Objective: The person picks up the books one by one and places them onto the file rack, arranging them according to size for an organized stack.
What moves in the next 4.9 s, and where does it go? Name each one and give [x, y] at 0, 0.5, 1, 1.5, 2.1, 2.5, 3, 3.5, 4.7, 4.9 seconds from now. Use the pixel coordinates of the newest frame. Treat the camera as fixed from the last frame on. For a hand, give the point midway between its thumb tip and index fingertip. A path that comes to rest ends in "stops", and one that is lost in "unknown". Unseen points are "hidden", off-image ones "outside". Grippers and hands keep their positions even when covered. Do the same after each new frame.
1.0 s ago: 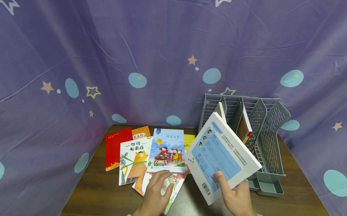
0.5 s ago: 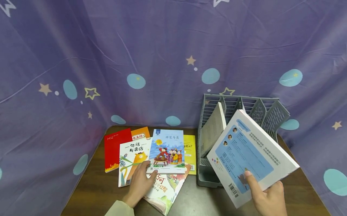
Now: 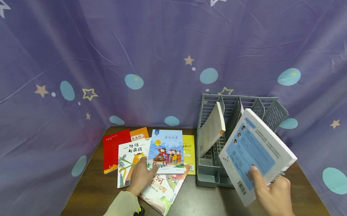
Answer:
white book with blue panel on back cover: [255, 156] [238, 142] [225, 128] [211, 116] [207, 122] [208, 124] [207, 127] stops
light blue illustrated storybook: [166, 151] [166, 152] [167, 152] [167, 153] [170, 155] [170, 156] [170, 158] [171, 158] [178, 158] [178, 159]
cream book with tan spine: [211, 129] [211, 129] [206, 126] [203, 126] stops
left hand: [148, 162] [147, 162] [148, 161] [148, 162] [152, 165] [152, 167] [152, 169] [153, 171] [164, 178] [167, 181]
right hand: [249, 164] [233, 148] [220, 134] [206, 127] [202, 132] [203, 134] [203, 140] [204, 149] [180, 160] [179, 161]

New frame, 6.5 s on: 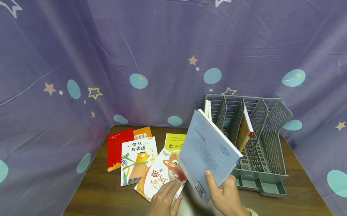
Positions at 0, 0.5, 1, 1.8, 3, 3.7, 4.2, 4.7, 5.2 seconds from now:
light blue illustrated storybook: [208, 156] [236, 161] [248, 147] [225, 119] [214, 119] [211, 124] [212, 127] stops
white book with orange cat face and red title: [165, 176] [168, 180] [168, 179] [168, 179] [168, 180] [170, 181] [170, 179] [165, 171] [164, 164]
left hand: [178, 189] [152, 177] [148, 180] [146, 184] [146, 183] [146, 185] [146, 182] [143, 177] [145, 174]
right hand: [202, 168] [230, 175] [240, 163] [218, 131] [207, 130] [206, 134] [206, 147] [203, 155] [188, 169]

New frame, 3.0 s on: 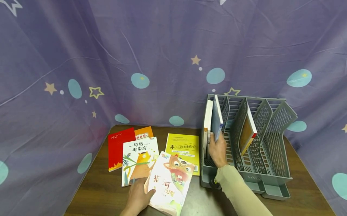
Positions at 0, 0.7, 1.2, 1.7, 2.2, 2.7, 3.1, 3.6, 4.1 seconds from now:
light blue illustrated storybook: [217, 120] [214, 125] [215, 128] stops
white book with orange cat face and red title: [170, 182] [172, 183] [172, 182] [167, 174] [167, 167] [187, 163] [191, 163] [192, 159] [213, 160]
left hand: [147, 184] [147, 186] [148, 183] [144, 179] [146, 176] [164, 181] [172, 189] [179, 196] [168, 190]
right hand: [209, 131] [208, 135] [208, 148] [205, 156] [190, 171] [178, 167] [182, 164] [186, 167] [212, 168]

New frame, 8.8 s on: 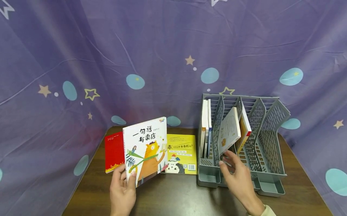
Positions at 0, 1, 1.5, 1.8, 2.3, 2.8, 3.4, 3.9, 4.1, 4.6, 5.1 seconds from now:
white book with orange bear and black title: [146, 151] [196, 160] [208, 152] [255, 152] [255, 150] [259, 148] [247, 139] [233, 120] [231, 121] [228, 126] [232, 128]
yellow book with panda: [181, 154] [181, 154] [181, 154] [181, 154] [181, 154] [181, 154] [182, 151] [181, 150] [181, 150] [180, 148] [180, 146]
mustard book with red and white spine: [245, 128] [245, 128] [245, 128] [245, 128] [245, 128] [245, 128] [246, 126] [248, 121] [248, 124] [253, 124] [253, 124]
left hand: [128, 169] [176, 188] [181, 185] [156, 171] [158, 167] [161, 168] [164, 165] [164, 162] [163, 162] [160, 162] [156, 162]
right hand: [219, 156] [181, 175] [210, 166] [254, 164] [255, 163] [258, 164] [244, 158] [228, 134] [225, 133] [221, 138] [228, 137]

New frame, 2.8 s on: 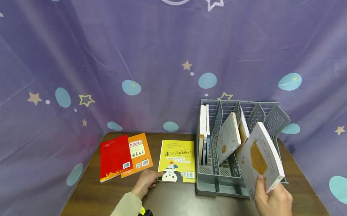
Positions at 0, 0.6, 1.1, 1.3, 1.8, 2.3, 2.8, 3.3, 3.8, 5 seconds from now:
white book with orange bear and black title: [260, 159] [247, 149] [232, 127] [230, 127] [227, 132] [231, 135] stops
yellow book with panda: [177, 161] [178, 161] [177, 160] [177, 159] [176, 158] [175, 158] [172, 160] [179, 176] [193, 181] [244, 170]
mustard book with red and white spine: [243, 131] [245, 130] [247, 129] [248, 132] [254, 137] stops
left hand: [158, 176] [161, 173] [161, 170] [160, 169] [157, 169] [153, 170] [148, 175] [155, 180] [163, 184] [139, 179]
right hand: [259, 173] [244, 166] [227, 140] [224, 139] [220, 143] [227, 143] [229, 157] [216, 169] [210, 170] [242, 175]

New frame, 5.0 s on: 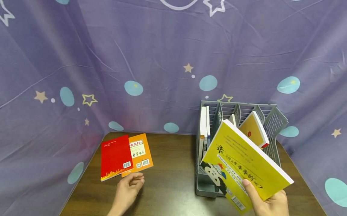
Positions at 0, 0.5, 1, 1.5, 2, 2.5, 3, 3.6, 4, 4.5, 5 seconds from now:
white book with orange bear and black title: [232, 120] [232, 120] [232, 120] [229, 137] [224, 136] stops
yellow book with panda: [243, 166] [277, 163] [273, 156] [255, 147] [236, 131] [231, 130] [229, 132] [230, 135] [232, 138] stops
thin red book: [116, 157] [116, 157] [116, 157] [116, 157] [117, 157] [116, 156] [117, 156] [115, 157] [119, 158] [127, 157] [143, 156]
left hand: [140, 178] [119, 173] [124, 166] [125, 163] [126, 165] [126, 166] [126, 167] [118, 165] [116, 167] [108, 162] [121, 167]
right hand: [241, 174] [275, 169] [270, 164] [250, 154] [231, 143] [223, 143] [221, 146] [224, 147] [226, 155] [218, 164] [203, 168]

